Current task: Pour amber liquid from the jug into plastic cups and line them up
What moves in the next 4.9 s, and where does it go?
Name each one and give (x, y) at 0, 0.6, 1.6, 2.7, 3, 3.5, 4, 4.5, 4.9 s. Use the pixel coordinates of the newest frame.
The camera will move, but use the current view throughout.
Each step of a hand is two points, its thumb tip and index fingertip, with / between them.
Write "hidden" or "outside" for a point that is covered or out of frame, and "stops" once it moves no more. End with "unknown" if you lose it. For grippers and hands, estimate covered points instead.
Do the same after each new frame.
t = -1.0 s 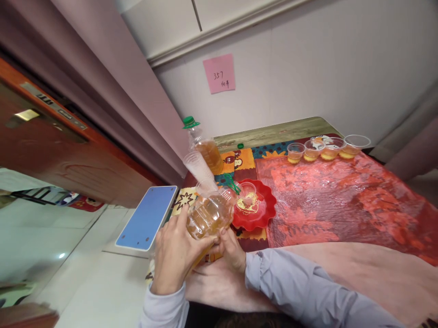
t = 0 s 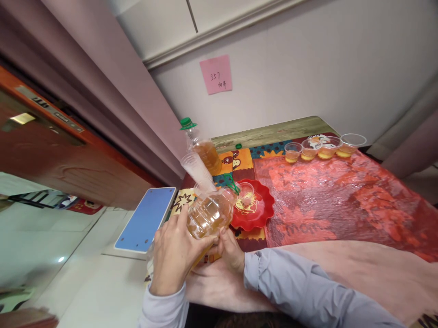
open clear jug with green handle: (208, 216) (208, 216) (209, 216) (209, 216) (209, 216) (209, 216) (209, 215) (176, 213) (172, 220)
left hand: (213, 232)/(191, 206) (213, 232)/(190, 205) (212, 232)/(190, 204) (212, 232)/(190, 204) (212, 232)/(192, 204) (212, 233)/(191, 204) (212, 232)/(190, 203) (182, 225)/(161, 212) (184, 230)/(161, 223)

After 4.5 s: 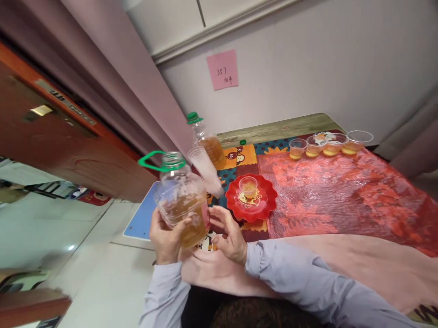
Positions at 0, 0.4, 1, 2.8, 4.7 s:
small clear plastic cup: (249, 188) (249, 188) (249, 188) (279, 150) (281, 153)
left hand: (187, 213)/(168, 201) (188, 219)/(168, 212) (203, 221)/(178, 212) unknown
right hand: (213, 239)/(212, 210) (204, 251)/(208, 258) (239, 187)/(245, 181) (275, 150)/(281, 143) (211, 185)/(212, 184)

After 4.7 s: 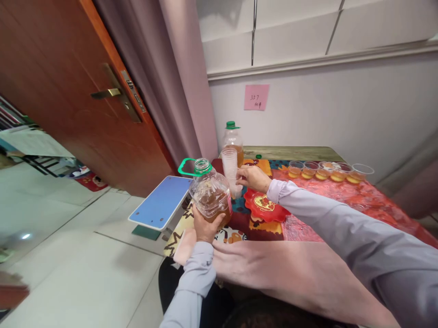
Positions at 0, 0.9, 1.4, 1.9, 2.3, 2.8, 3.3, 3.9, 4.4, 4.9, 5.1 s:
small clear plastic cup: (235, 185) (271, 193) stops
right hand: (237, 180)/(238, 180) (317, 229)/(289, 217) unknown

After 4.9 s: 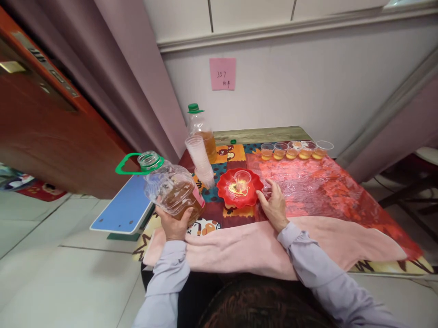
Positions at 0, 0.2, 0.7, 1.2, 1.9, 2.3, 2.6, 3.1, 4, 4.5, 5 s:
open clear jug with green handle: (172, 190) (171, 191) (171, 192) (174, 193) (193, 197) (196, 204) (197, 203) (199, 204) (201, 201) stops
left hand: (192, 207)/(161, 197) (192, 207)/(162, 196) (192, 208)/(162, 197) (192, 205)/(166, 194) (194, 223)/(174, 192) (192, 228)/(179, 193) (196, 226)/(184, 189) (195, 219)/(188, 186) (196, 215)/(191, 185) (197, 214)/(192, 187) (197, 215)/(190, 181)
right hand: (260, 191)/(265, 181) (253, 188)/(261, 173) (235, 188)/(241, 171) (215, 204)/(214, 190) (205, 215)/(204, 186) (215, 205)/(203, 198) (217, 203)/(205, 198) (222, 199)/(204, 199) (224, 196)/(204, 198) stops

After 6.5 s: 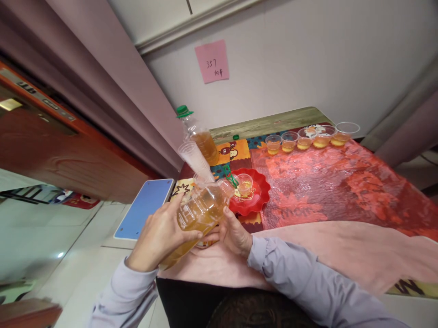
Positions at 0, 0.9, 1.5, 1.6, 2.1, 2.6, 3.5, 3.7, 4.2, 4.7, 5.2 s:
open clear jug with green handle: (200, 212) (199, 212) (191, 201) (187, 204) (171, 218) (176, 215) (174, 218) (173, 219) (174, 220) (177, 219) (177, 215)
small clear plastic cup: (244, 185) (244, 185) (244, 185) (244, 185) (244, 185) (243, 186) (254, 146) (255, 144) (257, 147) stops
left hand: (197, 229)/(187, 191) (197, 229)/(187, 190) (196, 223)/(176, 198) unknown
right hand: (224, 206)/(204, 207) (224, 206)/(204, 207) (227, 203)/(212, 197) (227, 204)/(210, 199) (208, 228)/(204, 217) (241, 194)/(241, 171) (248, 146)/(256, 136) (250, 147)/(258, 137) (252, 150)/(261, 140) (215, 163)/(216, 159) (203, 184)/(206, 184)

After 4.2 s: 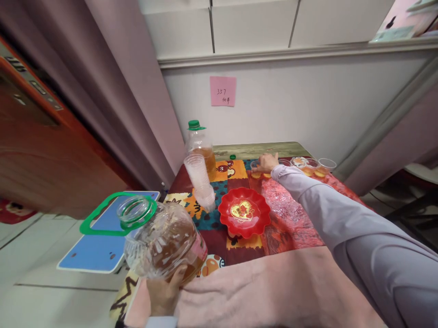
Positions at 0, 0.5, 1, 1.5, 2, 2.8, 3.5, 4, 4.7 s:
open clear jug with green handle: (164, 242) (170, 240) (172, 235) (174, 235) (173, 234) (169, 235) (202, 230) (206, 225) (203, 228)
small clear plastic cup: hidden hidden (207, 203) (204, 199) (244, 205) stops
left hand: (180, 259)/(155, 243) (185, 262)/(165, 244) (186, 262)/(160, 243) (187, 261)/(161, 242) (187, 260)/(161, 240) (190, 258)/(163, 232) (207, 249)/(182, 210) (204, 247)/(186, 209) (201, 245)/(182, 213)
right hand: (251, 171)/(259, 164) (221, 179)/(221, 176) (204, 200)/(206, 201) (205, 188)/(206, 189) (244, 208)/(246, 210) (191, 255)/(194, 220) (211, 254)/(203, 229) (215, 247)/(203, 236) (213, 248)/(199, 240)

